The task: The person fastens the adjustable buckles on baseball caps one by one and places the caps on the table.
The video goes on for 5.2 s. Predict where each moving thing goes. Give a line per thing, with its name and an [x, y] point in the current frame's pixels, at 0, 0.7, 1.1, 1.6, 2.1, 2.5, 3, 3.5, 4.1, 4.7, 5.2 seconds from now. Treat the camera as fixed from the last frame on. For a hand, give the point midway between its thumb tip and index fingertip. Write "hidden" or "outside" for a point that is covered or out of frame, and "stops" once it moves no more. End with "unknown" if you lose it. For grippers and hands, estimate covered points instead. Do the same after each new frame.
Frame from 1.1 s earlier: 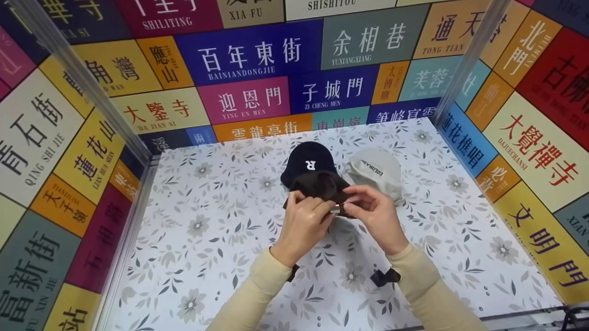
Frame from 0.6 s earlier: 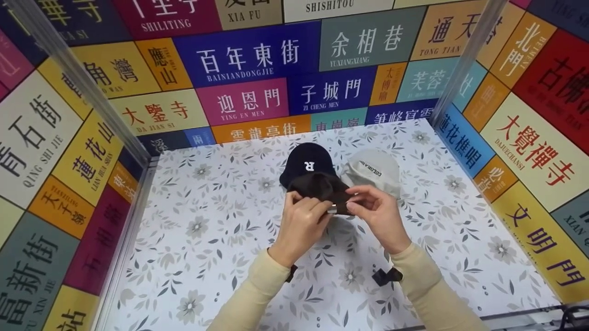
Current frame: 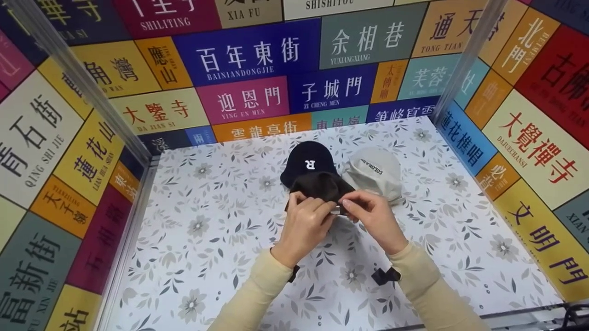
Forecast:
right hand: [348, 198] [344, 210] [346, 211] [350, 208] [350, 207] [349, 200] [344, 205] [346, 205] stops

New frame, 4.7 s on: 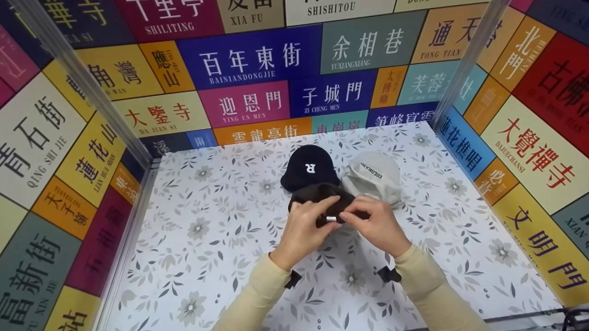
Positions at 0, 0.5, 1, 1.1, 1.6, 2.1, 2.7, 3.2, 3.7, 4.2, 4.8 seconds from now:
dark brown baseball cap: [321, 200] [321, 201] [323, 201] [324, 202] [324, 206] [331, 216] [330, 221] [312, 192] [279, 165] [260, 164] [256, 173]
left hand: [345, 207] [346, 207] [346, 206] [345, 207] [346, 209] [339, 189] [331, 202] [305, 174] [270, 147] [254, 151] [258, 170]
right hand: [347, 211] [346, 213] [351, 207] [354, 201] [351, 200] [346, 208] [350, 205] [365, 196] [368, 197] [371, 200] [370, 204]

